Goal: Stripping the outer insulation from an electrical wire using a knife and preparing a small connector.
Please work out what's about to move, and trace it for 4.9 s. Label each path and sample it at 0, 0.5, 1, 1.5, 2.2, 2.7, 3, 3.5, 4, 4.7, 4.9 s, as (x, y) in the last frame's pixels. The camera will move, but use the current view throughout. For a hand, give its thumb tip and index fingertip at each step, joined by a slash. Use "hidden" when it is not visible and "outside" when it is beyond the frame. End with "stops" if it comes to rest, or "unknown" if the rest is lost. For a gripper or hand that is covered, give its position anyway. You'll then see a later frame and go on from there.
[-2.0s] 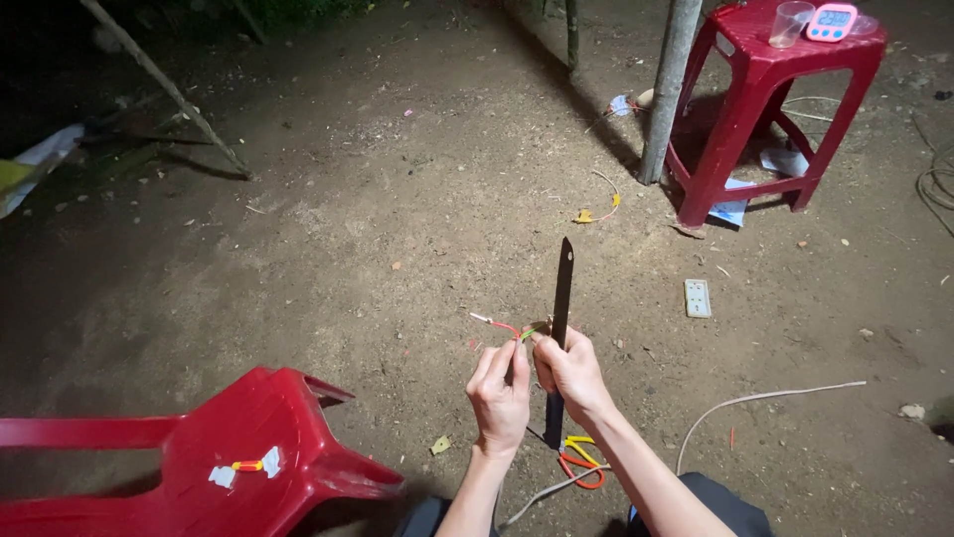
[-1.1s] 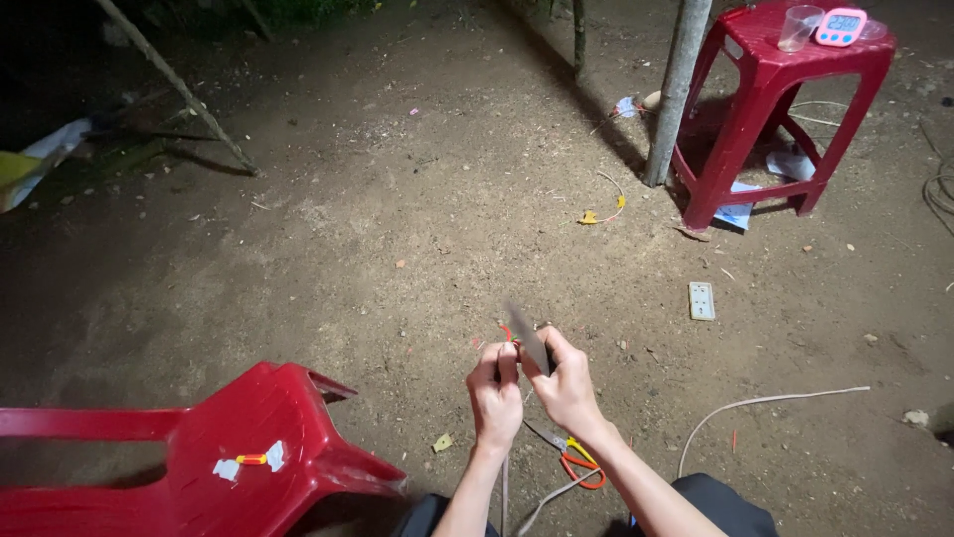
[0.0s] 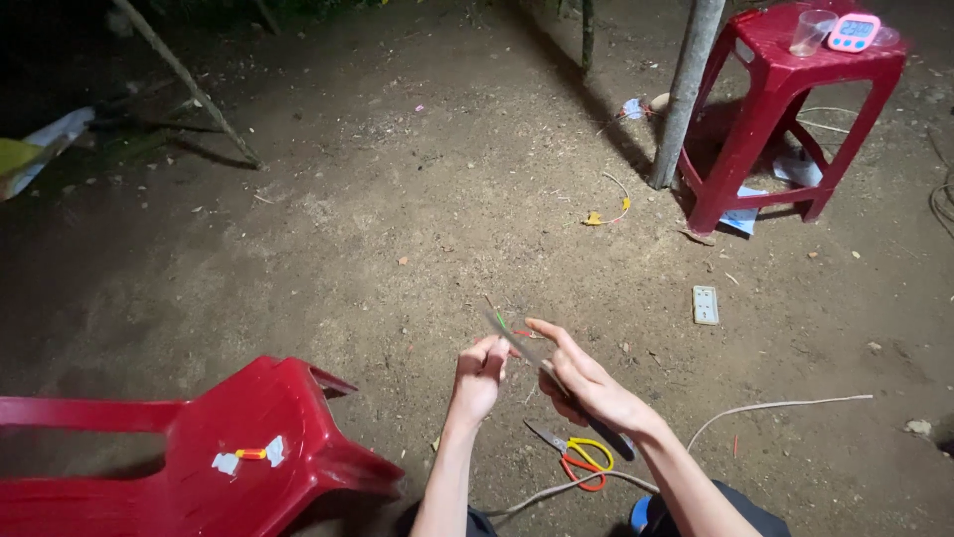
knife with blue handle: (543, 367) (525, 365) (524, 368) (524, 366) (523, 363) (521, 360) stops
left hand: (501, 344)/(519, 358) (517, 352)/(524, 368) (511, 366)/(523, 366) (510, 369)/(509, 394) (506, 362)/(510, 375) (507, 365)/(509, 383) (508, 366)/(506, 387) (510, 369)/(515, 369) (511, 373)/(509, 374) (512, 367)/(511, 371) (511, 368)/(511, 366)
right hand: (556, 353)/(530, 329) (530, 382)/(518, 340) (531, 380)/(517, 346) (533, 376)/(517, 347) (531, 374)/(516, 344) (528, 374)/(517, 344) (526, 375)/(517, 344) (526, 377)/(517, 344) (526, 375)/(519, 344) (526, 369)/(517, 343) (525, 367)/(516, 344)

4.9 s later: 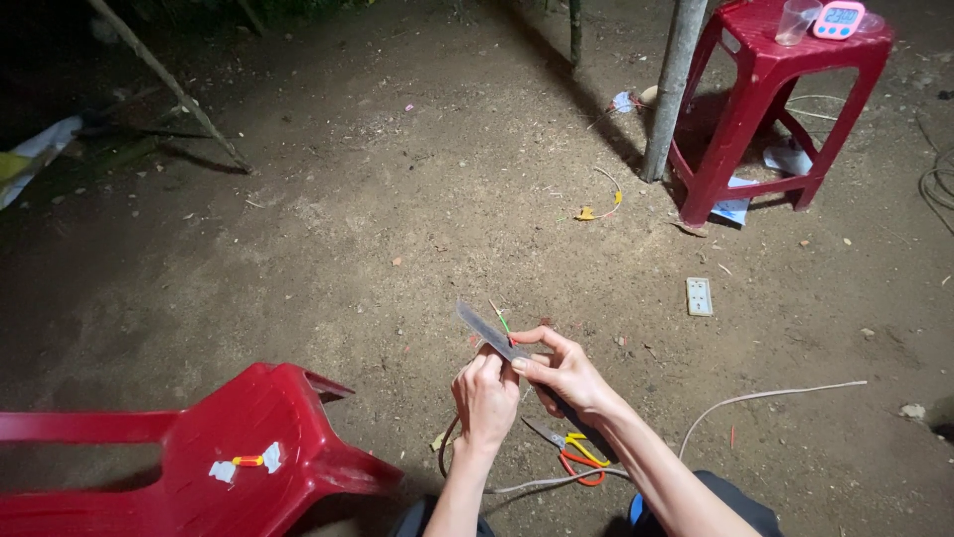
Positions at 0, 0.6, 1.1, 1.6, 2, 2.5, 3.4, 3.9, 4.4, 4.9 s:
knife with blue handle: (514, 355) (511, 352) (518, 369) (512, 373) (513, 369) (515, 362) (507, 341) (503, 338) (501, 331) (502, 329)
grey cable with red and green wires: (508, 337) (510, 336) (514, 342) (499, 355) (497, 373) (512, 339) (510, 321) (512, 323) (499, 346) (496, 344)
left hand: (507, 367)/(507, 365) (510, 358)/(509, 372) (507, 366)/(504, 372) (506, 370)/(507, 371) (506, 367)/(506, 368) (511, 369)/(502, 372) (508, 368)/(517, 350) (503, 347)/(509, 372) (498, 341)/(514, 363) (494, 337)/(518, 353)
right hand: (520, 366)/(512, 343) (519, 362)/(513, 338) (523, 384)/(510, 353) (521, 386)/(513, 362) (521, 383)/(517, 359) (520, 373)/(516, 351) (516, 366)/(511, 328) (507, 363)/(503, 333) (506, 357)/(507, 328) (503, 352)/(506, 324)

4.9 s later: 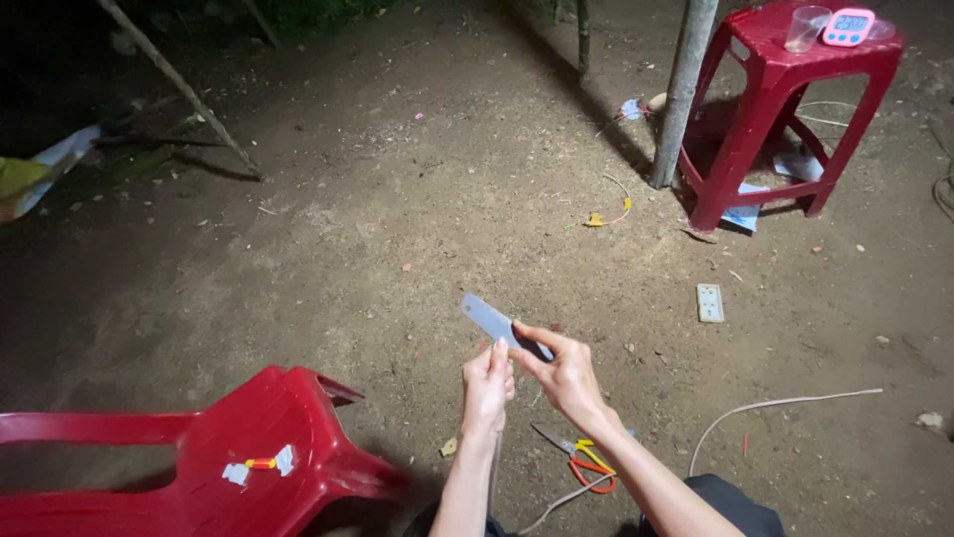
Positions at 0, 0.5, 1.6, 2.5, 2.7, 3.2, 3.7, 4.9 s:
knife with blue handle: (507, 333) (593, 339) (560, 351) (558, 367) (551, 380) (534, 380) (533, 377) (459, 343)
grey cable with red and green wires: (501, 348) (508, 339) (506, 347) (496, 337) (515, 341) (535, 352) (542, 363) (549, 362)
left hand: (499, 341)/(523, 357) (502, 350)/(517, 350) (506, 354)/(515, 347) (490, 338)/(498, 326) (508, 342)/(491, 316) (519, 363)/(484, 327) (500, 331)/(497, 328) (484, 347)/(499, 342)
right hand: (508, 356)/(511, 328) (592, 306)/(599, 286) (540, 343)/(528, 313) (536, 338)/(531, 326) (530, 340)/(524, 338) (514, 336)/(513, 365) (516, 357)/(525, 390) (526, 359)/(514, 358)

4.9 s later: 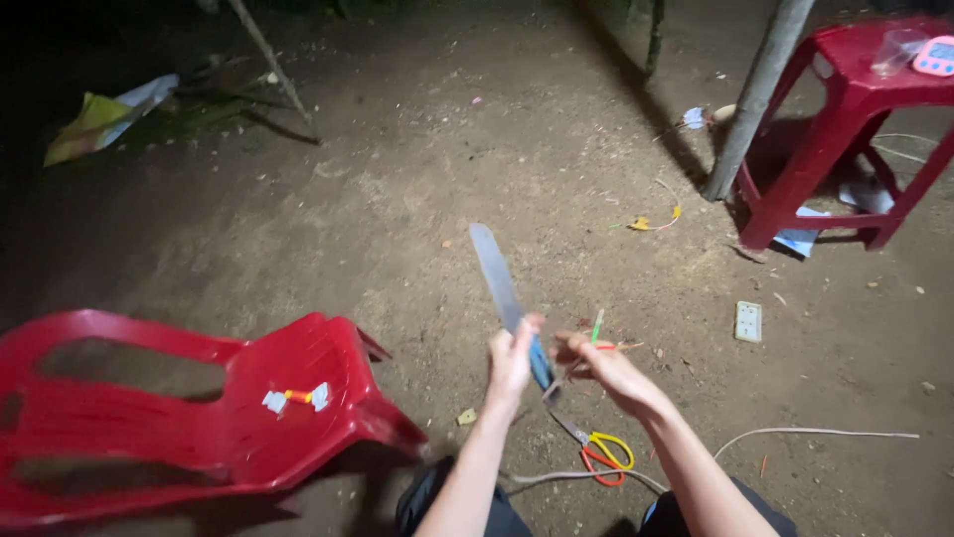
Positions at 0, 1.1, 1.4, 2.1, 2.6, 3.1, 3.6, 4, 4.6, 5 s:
knife with blue handle: (511, 310) (327, 381) (339, 383) stops
grey cable with red and green wires: (590, 346) (600, 359) (610, 357) (610, 345) (602, 334) (604, 326) (567, 329) (557, 335) (547, 341) (551, 333)
small white plug connector: (319, 397) (319, 397) (319, 397) (292, 401) (534, 319) stops
left hand: (528, 323)/(543, 321) (327, 417)/(316, 399) (293, 432)/(295, 424) (299, 403)/(285, 405) (540, 329)/(535, 322) (544, 329)/(547, 316) (542, 336)/(543, 322) (533, 337)/(535, 327) (533, 335)/(541, 332) (541, 336)/(539, 328)
right hand: (568, 339)/(555, 338) (584, 345)/(558, 350) (596, 342)/(571, 346) (589, 333)/(574, 336) (597, 328)/(580, 318) (602, 326)/(584, 316) (568, 331)/(548, 321) (561, 335)/(551, 330) (548, 339)/(550, 326) (556, 335)/(553, 326)

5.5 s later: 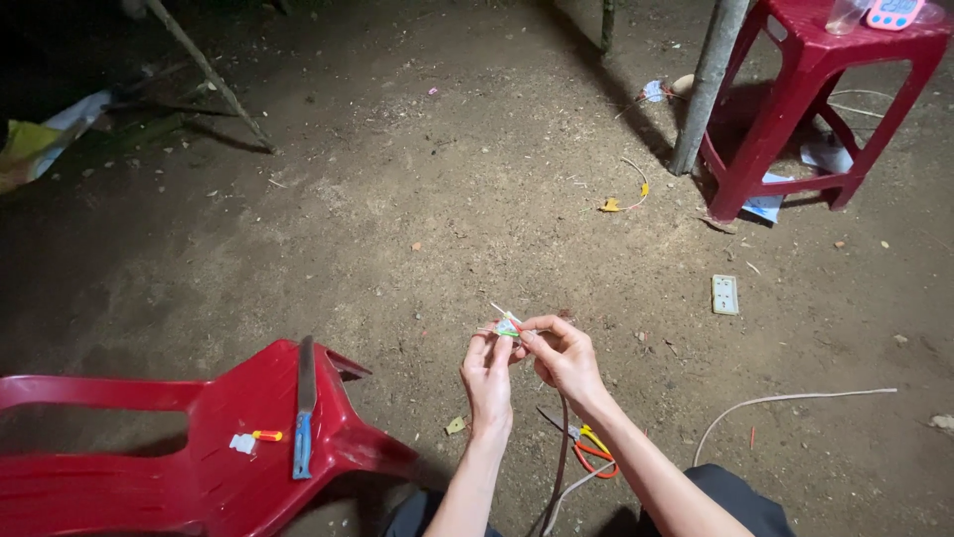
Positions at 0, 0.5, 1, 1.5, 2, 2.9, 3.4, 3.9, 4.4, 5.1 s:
grey cable with red and green wires: (520, 334) (525, 333) (526, 334) (525, 337) (522, 349) (521, 357) (523, 360) (524, 363) (517, 363) (523, 374)
small white plug connector: (505, 328) (513, 325) (510, 324) (511, 325) (507, 329) (517, 329) (522, 330) (522, 332) (515, 336) (520, 349)

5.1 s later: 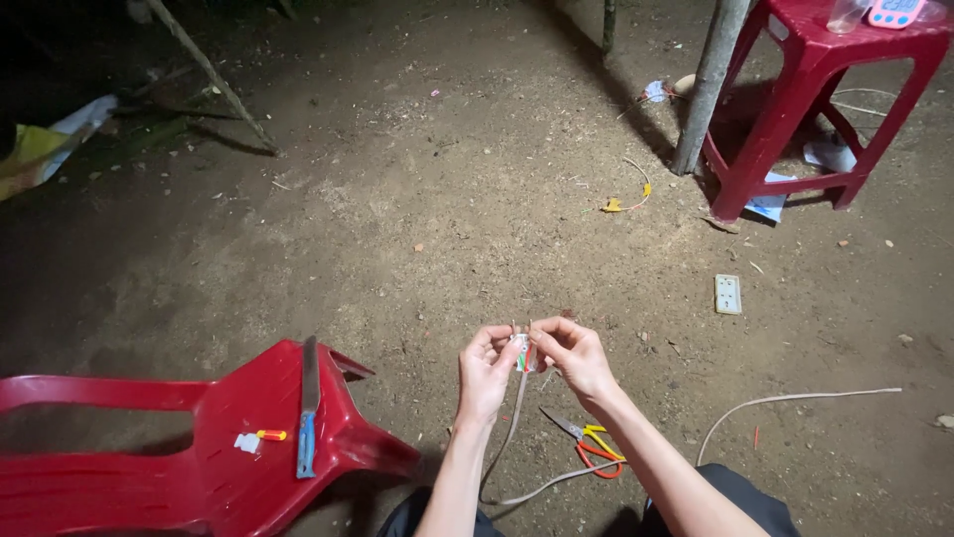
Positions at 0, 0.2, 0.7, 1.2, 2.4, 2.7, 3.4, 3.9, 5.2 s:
right hand: (529, 334)/(527, 331) (530, 334)/(527, 332) (531, 340)/(530, 326) (507, 353)/(510, 352) (512, 355)/(521, 357) (513, 357)/(520, 359) (516, 343)/(515, 354) (518, 342)/(517, 353) (526, 337)/(524, 349)

